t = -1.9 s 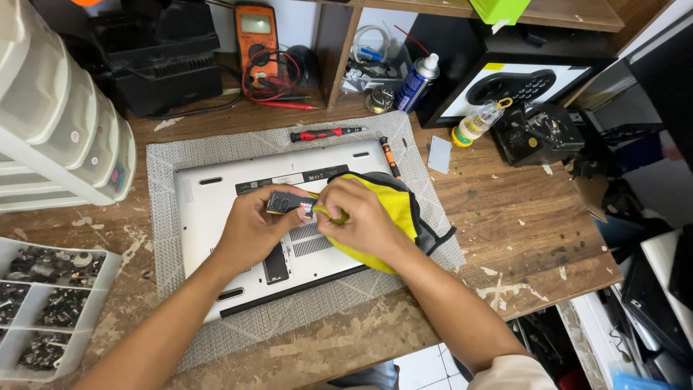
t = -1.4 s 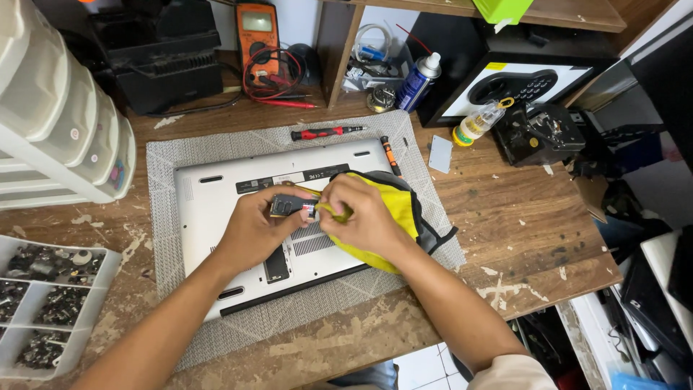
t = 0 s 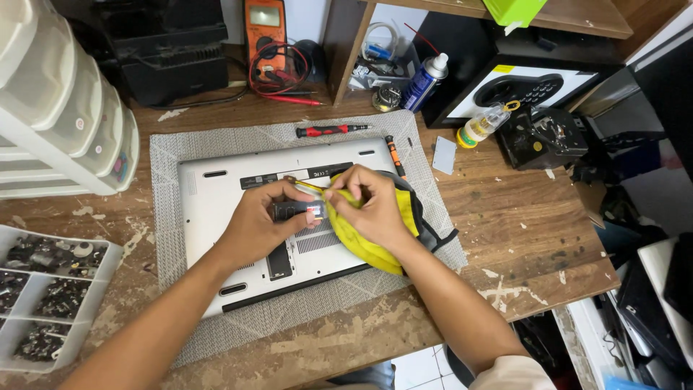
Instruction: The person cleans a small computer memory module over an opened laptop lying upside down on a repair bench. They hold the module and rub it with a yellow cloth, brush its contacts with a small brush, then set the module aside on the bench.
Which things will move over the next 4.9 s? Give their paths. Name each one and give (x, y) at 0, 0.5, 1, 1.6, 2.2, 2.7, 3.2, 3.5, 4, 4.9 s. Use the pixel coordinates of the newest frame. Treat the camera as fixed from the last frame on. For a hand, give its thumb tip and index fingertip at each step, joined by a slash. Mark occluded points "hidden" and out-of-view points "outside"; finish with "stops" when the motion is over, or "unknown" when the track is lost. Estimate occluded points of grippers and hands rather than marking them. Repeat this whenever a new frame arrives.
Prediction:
small black memory module: (299, 210) (294, 206) (294, 203) (314, 215) (313, 221) (312, 213) (306, 208) (305, 205) (300, 201) (298, 195)
left hand: (314, 217)/(312, 199) (308, 209)/(305, 191) (308, 207)/(302, 189) (308, 215)/(306, 195) (313, 221)/(311, 206) (309, 210)/(304, 195) (304, 205)/(299, 191) (302, 200)/(297, 185) (299, 195)/(294, 182) (291, 186)/(283, 176)
right hand: (327, 197)/(355, 205) (328, 197)/(359, 204) (326, 200)/(349, 204) (330, 200)/(330, 190) (320, 207)/(321, 199) (327, 200)/(328, 194) (323, 214)/(322, 206) stops

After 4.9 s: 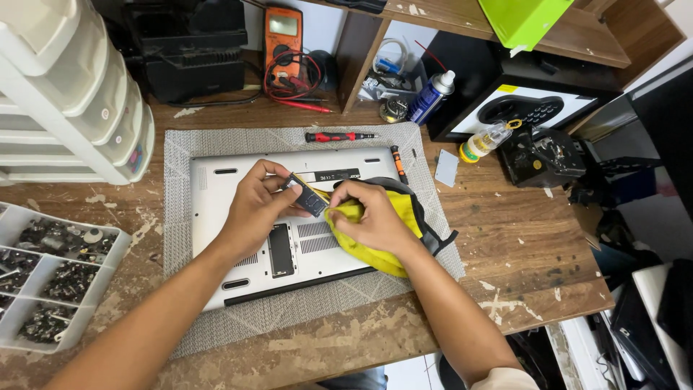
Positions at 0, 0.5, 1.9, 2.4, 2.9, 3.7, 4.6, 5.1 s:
small black memory module: (305, 196) (305, 202) (306, 214) (305, 215) (306, 214) (301, 207) (306, 199) (316, 208)
left hand: (299, 187)/(292, 177) (314, 207)/(312, 190) (314, 221)/(309, 215) (314, 222)/(311, 215) (313, 222)/(310, 215) (312, 216)/(315, 194) (317, 217)/(318, 201) (320, 229)/(316, 216)

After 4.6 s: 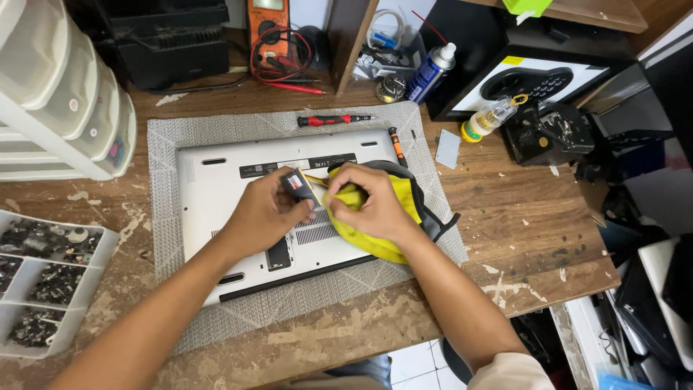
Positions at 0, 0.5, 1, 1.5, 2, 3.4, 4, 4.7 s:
small black memory module: (300, 188) (311, 197) (314, 201) (316, 196) (311, 190) (303, 191) (308, 194) (315, 203)
left hand: (312, 207)/(313, 190) (316, 219)/(312, 206) (314, 221)/(306, 213) (311, 214)/(307, 210) (309, 199)/(309, 176) (310, 213)/(308, 165) (314, 217)/(310, 176) (315, 227)/(317, 189)
right hand: (326, 202)/(330, 196) (323, 199)/(326, 193) (332, 182)/(336, 180) (335, 175)/(339, 171) (321, 200)/(322, 190) (320, 207)/(317, 198) (327, 193)/(325, 184) (325, 192)/(324, 184)

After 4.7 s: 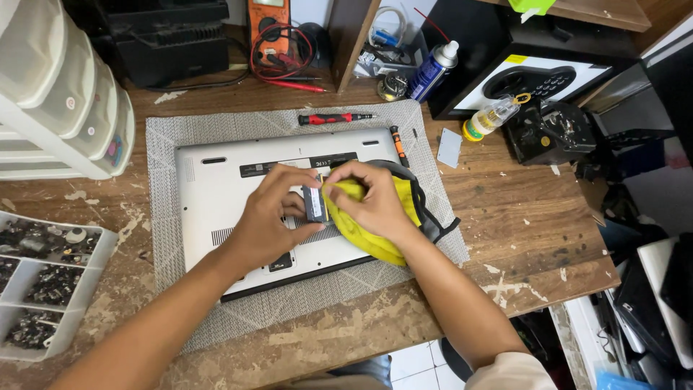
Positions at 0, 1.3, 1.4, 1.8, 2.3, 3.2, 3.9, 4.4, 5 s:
left hand: (315, 227)/(317, 189) (321, 234)/(314, 172) (324, 233)/(313, 168) (329, 234)/(321, 171) (323, 245)/(320, 180) (327, 244)/(321, 187) (328, 250)/(324, 183) stops
right hand: (325, 191)/(324, 183) (328, 207)/(327, 193) (325, 208)/(321, 196) (323, 207)/(319, 197) (332, 203)/(330, 201) (331, 203)/(329, 194) (325, 198)/(350, 190) (324, 201)/(351, 198) (333, 206)/(333, 184)

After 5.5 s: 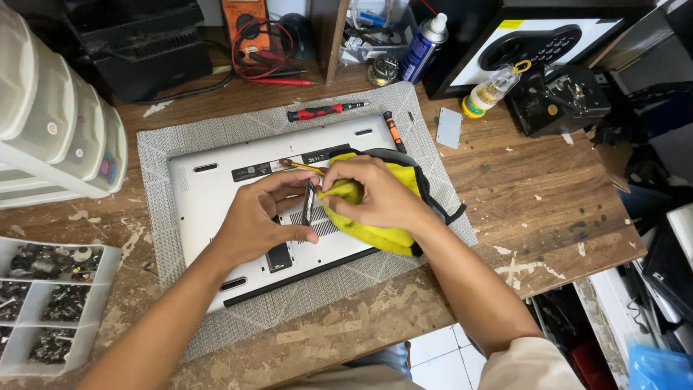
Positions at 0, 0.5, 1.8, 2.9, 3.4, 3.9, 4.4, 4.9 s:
right hand: (327, 202)/(323, 193) (333, 208)/(330, 199) (334, 207)/(334, 199) (320, 204)/(337, 192) (319, 213)/(340, 204) (317, 220)/(341, 209) stops

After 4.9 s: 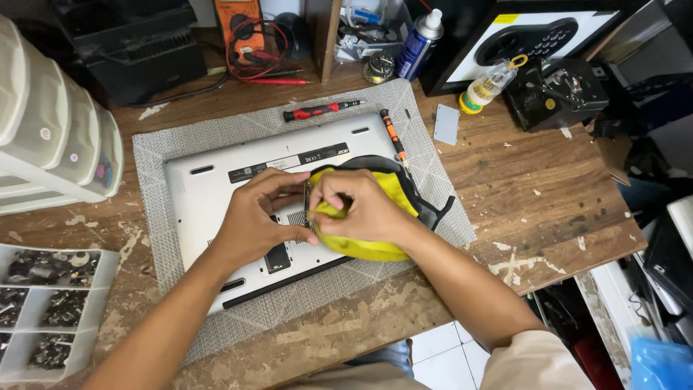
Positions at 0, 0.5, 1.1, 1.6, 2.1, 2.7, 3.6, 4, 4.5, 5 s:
yellow cloth with grey edge: (374, 210) (377, 208) (379, 206) (381, 205) (375, 206) (372, 208) (366, 217) (369, 218) (368, 219) (364, 223)
right hand: (313, 220)/(341, 212) (315, 209)/(343, 203) (318, 203)/(345, 199) (319, 201)/(347, 197) (313, 212)/(345, 207) (312, 210)/(344, 206) (308, 225)/(344, 218) (311, 219)/(342, 214) (314, 214)/(346, 210) (310, 228)/(345, 220)

